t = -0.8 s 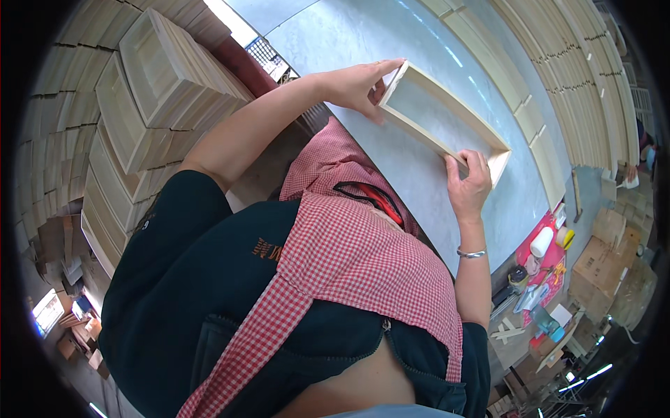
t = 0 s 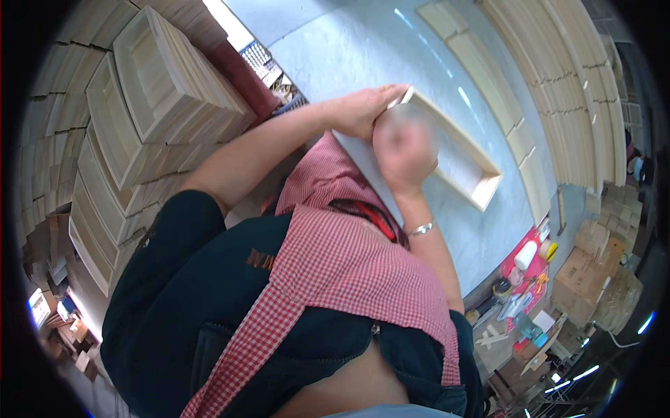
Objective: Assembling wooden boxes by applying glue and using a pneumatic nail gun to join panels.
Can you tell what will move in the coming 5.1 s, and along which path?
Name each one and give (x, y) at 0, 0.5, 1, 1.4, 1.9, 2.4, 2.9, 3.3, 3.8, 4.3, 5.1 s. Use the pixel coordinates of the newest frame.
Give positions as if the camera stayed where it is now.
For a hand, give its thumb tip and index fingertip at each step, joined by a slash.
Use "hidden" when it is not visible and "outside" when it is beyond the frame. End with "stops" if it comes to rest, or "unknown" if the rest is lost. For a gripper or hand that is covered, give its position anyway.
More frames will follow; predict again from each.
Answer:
rectangular wooden box frame: (445, 146) (426, 134) (427, 130) (431, 137) (448, 148) (446, 153) (445, 154) (441, 151) (446, 158) stops
tan rubber band: hidden hidden (368, 10) (444, 81) (431, 104) (424, 183) (425, 172) hidden hidden hidden hidden
left hand: (378, 127)/(408, 86) (380, 148)/(406, 101) (382, 147)/(404, 101) (378, 141)/(408, 86) (377, 143)/(405, 90) (367, 134)/(396, 84) (368, 135)/(395, 86) (370, 139)/(400, 89) (384, 123)/(386, 113) (380, 119)/(374, 120) (365, 124)/(363, 119)
right hand: (383, 129)/(395, 135) (397, 58)/(396, 41) (387, 44)/(391, 46) (446, 89)/(445, 94) (400, 138)/(405, 133) (470, 220)/(469, 212) (482, 196)/(489, 183) (491, 188)/(497, 178) (389, 121)/(411, 95) (391, 122)/(412, 96) (478, 153)/(504, 144)

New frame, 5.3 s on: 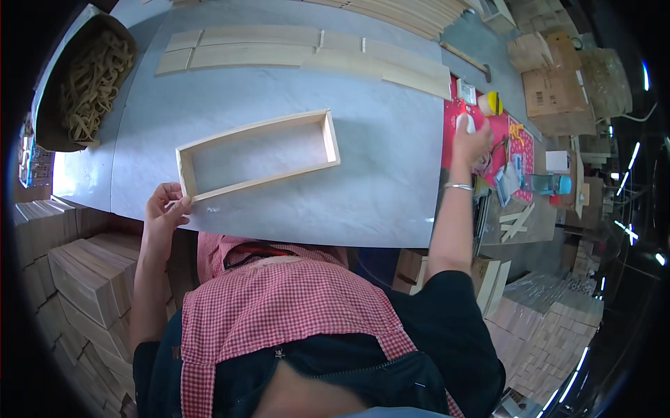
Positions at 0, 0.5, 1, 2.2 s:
rectangular wooden box frame: (259, 155) (245, 157) (233, 154) (233, 154)
white glue bottle with red nozzle: (467, 125) (503, 113) (259, 160) (242, 122)
left hand: (188, 201)/(186, 194) (250, 183)/(258, 162) (279, 204)/(274, 179) (284, 208)/(278, 181)
right hand: (462, 116)/(481, 119) (503, 114)/(501, 121) (263, 164)/(278, 129) (240, 127)/(259, 96)

